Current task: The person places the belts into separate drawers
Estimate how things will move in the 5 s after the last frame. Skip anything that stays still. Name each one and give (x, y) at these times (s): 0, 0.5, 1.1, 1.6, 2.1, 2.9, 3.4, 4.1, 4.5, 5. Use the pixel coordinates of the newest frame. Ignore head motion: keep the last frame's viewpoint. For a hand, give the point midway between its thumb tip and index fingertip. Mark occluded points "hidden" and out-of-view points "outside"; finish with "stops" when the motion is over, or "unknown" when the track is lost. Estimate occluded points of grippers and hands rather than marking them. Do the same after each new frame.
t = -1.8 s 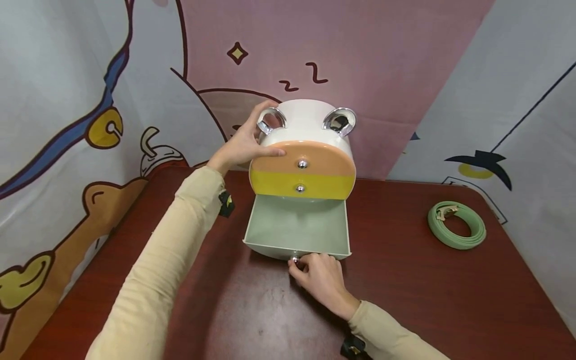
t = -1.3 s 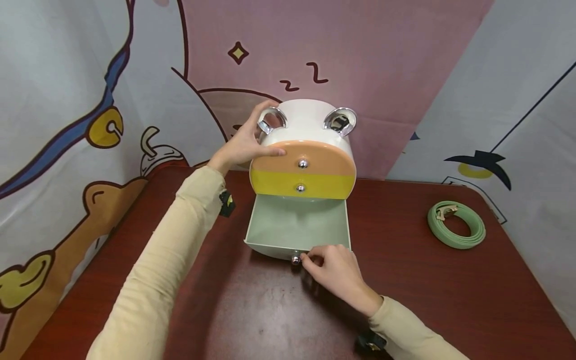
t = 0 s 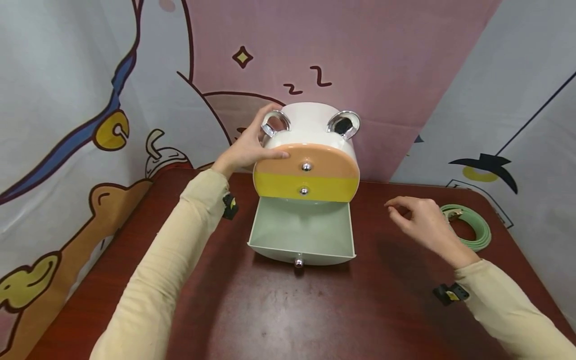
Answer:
coiled green belt: (464, 228) (464, 228) (464, 228) (464, 228) (460, 228) (460, 232) (454, 233) (429, 231) (408, 231) (389, 227)
right hand: (394, 210) (426, 196) (449, 204) (468, 213) (486, 223) (484, 222) (480, 223) (455, 219) (434, 216) (410, 210)

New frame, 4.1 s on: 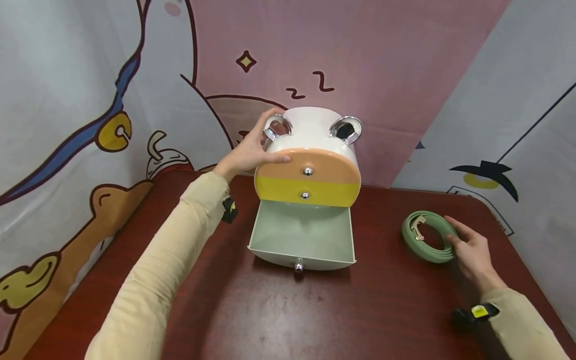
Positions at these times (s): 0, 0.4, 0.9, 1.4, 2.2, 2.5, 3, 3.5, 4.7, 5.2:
coiled green belt: (430, 237) (410, 236) (390, 232) (363, 234) (332, 231) (323, 229) (309, 232) (303, 233) (311, 229) (311, 229)
right hand: (456, 225) (435, 221) (411, 215) (383, 214) (350, 212) (342, 212) (325, 217) (316, 215) (309, 236) (305, 258)

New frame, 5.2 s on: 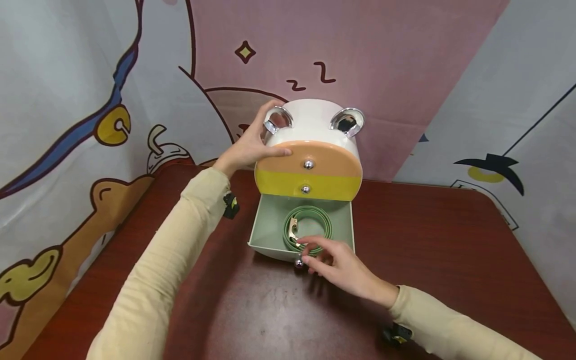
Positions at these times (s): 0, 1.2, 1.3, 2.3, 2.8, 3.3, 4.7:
pale green drawer: (301, 230) (304, 229) (305, 228) (305, 219) (305, 215) (305, 213) (305, 209)
right hand: (305, 253) (306, 264) (307, 262) (306, 244) (306, 235) (306, 229) (306, 218)

